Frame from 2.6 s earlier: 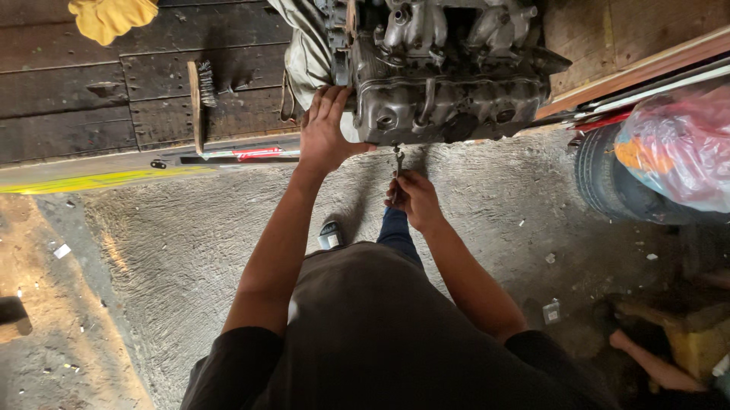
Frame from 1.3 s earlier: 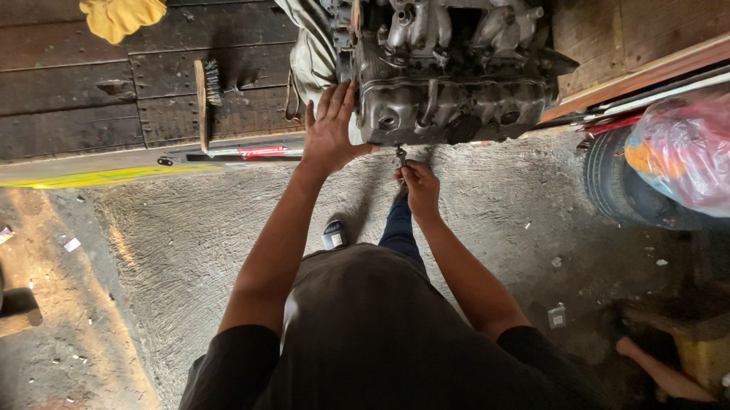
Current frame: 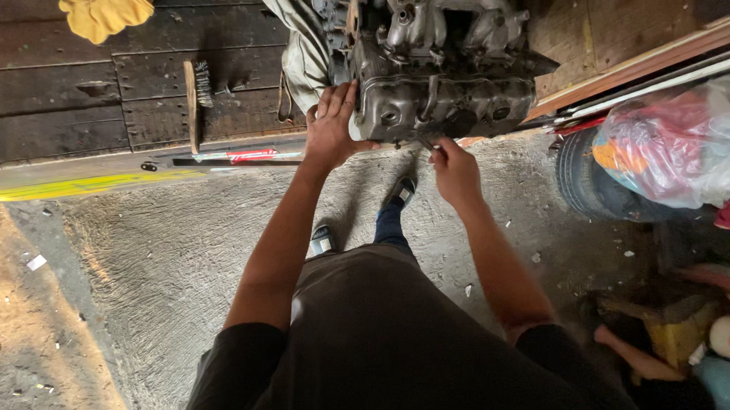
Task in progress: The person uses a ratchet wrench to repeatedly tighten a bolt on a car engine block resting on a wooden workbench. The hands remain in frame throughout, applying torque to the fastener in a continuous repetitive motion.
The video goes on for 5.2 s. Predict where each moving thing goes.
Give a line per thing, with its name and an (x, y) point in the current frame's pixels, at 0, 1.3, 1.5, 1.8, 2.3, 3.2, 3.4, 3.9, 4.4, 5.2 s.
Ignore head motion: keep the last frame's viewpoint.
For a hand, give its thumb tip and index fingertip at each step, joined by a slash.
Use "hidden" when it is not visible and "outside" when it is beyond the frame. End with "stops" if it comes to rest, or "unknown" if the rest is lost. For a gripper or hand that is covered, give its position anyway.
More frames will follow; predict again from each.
metal wrench: (435, 148) (390, 166) (396, 166) (412, 153) (423, 146) (398, 168) (400, 168) (410, 161) stops
right hand: (434, 154)/(432, 147) (391, 169)/(388, 164) (393, 168)/(392, 162) (414, 155)/(412, 150) (433, 156)/(431, 149) (399, 171)/(396, 168) (402, 168)/(400, 165) (412, 164)/(411, 159) stops

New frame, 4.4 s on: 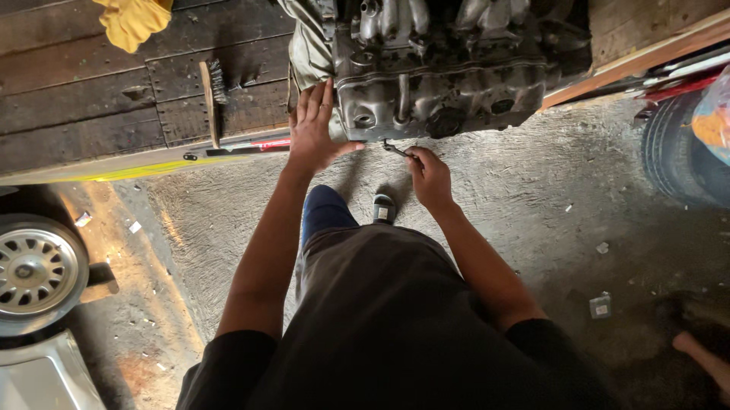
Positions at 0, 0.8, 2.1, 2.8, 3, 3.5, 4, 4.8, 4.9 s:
metal wrench: (405, 155) (401, 153) (387, 168) (401, 154) (405, 147) (415, 163) (397, 159) (404, 143) (400, 140)
right hand: (408, 158)/(408, 151) (404, 156)/(403, 148) (390, 168)/(388, 163) (401, 158)/(401, 150) (414, 156)/(411, 150) (413, 165)/(411, 163) (398, 164)/(399, 158) (413, 154)/(410, 147) (412, 151)/(407, 146)

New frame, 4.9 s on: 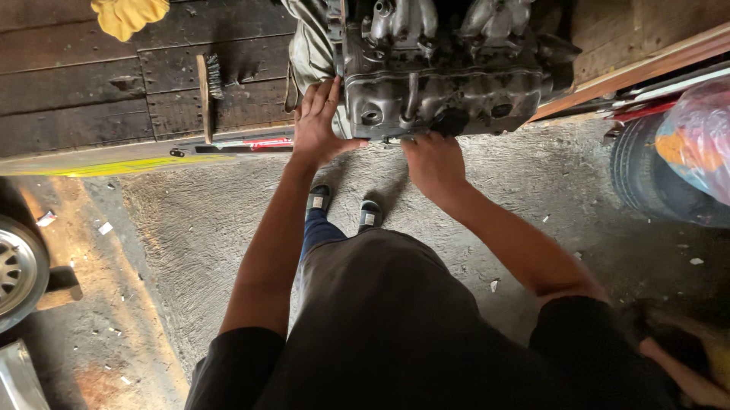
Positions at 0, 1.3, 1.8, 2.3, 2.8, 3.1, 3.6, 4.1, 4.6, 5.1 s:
metal wrench: (405, 141) (401, 161) (410, 147) (424, 148) (394, 168) (390, 166) (395, 163) (409, 148) (428, 162) (397, 166)
right hand: (416, 152)/(411, 147) (402, 165)/(401, 157) (426, 160)/(417, 148) (431, 157)/(428, 151) (396, 173)/(394, 167) (391, 170)/(390, 164) (393, 165)/(391, 159) (420, 158)/(416, 149) (431, 168)/(429, 160) (399, 171)/(398, 167)

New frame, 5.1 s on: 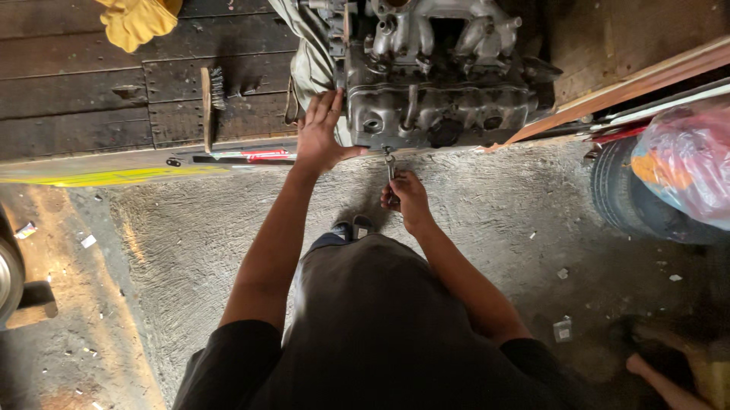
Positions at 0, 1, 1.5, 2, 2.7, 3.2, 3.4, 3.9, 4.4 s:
metal wrench: (391, 177) (411, 157) (417, 173) (395, 177) (395, 174) (399, 171) (409, 161) (407, 152) (400, 176)
right hand: (393, 182)/(392, 178) (418, 164)/(414, 158) (420, 177)/(420, 174) (397, 183)/(395, 180) (397, 179)/(395, 176) (400, 174)/(399, 170) (411, 166)/(411, 159) (420, 162)/(415, 155) (402, 184)/(399, 179)

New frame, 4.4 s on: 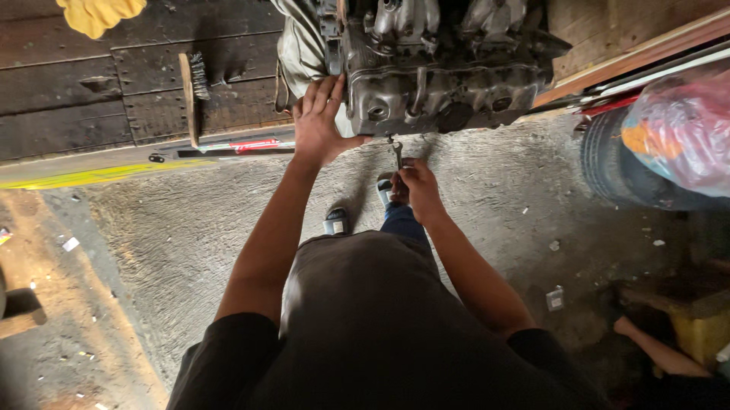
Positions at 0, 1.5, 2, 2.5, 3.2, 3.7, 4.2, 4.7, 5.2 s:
metal wrench: (399, 163) (410, 150) (401, 164) (390, 162) (412, 148) (405, 165) (394, 166) (393, 164) (409, 156)
right hand: (402, 172)/(399, 166) (416, 156)/(415, 148) (402, 169)/(400, 163) (391, 169)/(390, 162) (422, 157)/(418, 148) (407, 172)/(405, 166) (398, 168)/(393, 167) (396, 167)/(392, 163) (412, 160)/(411, 150)

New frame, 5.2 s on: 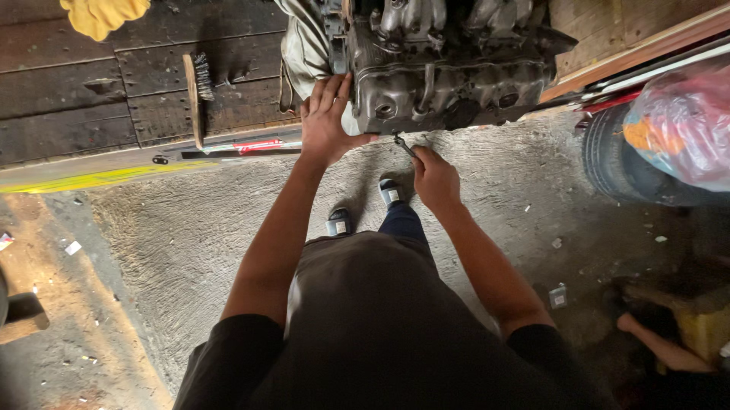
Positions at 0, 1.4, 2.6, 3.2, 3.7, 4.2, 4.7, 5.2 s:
metal wrench: (412, 154) (400, 158) (410, 150) (408, 162) (399, 158) (405, 155) (415, 139) (429, 170)
right hand: (414, 158)/(414, 148) (406, 161)/(399, 165) (414, 160)/(415, 152) (411, 164)/(405, 159) (399, 162)/(396, 156) (402, 157)/(399, 151) (424, 146)/(423, 143) (424, 174)/(423, 166)

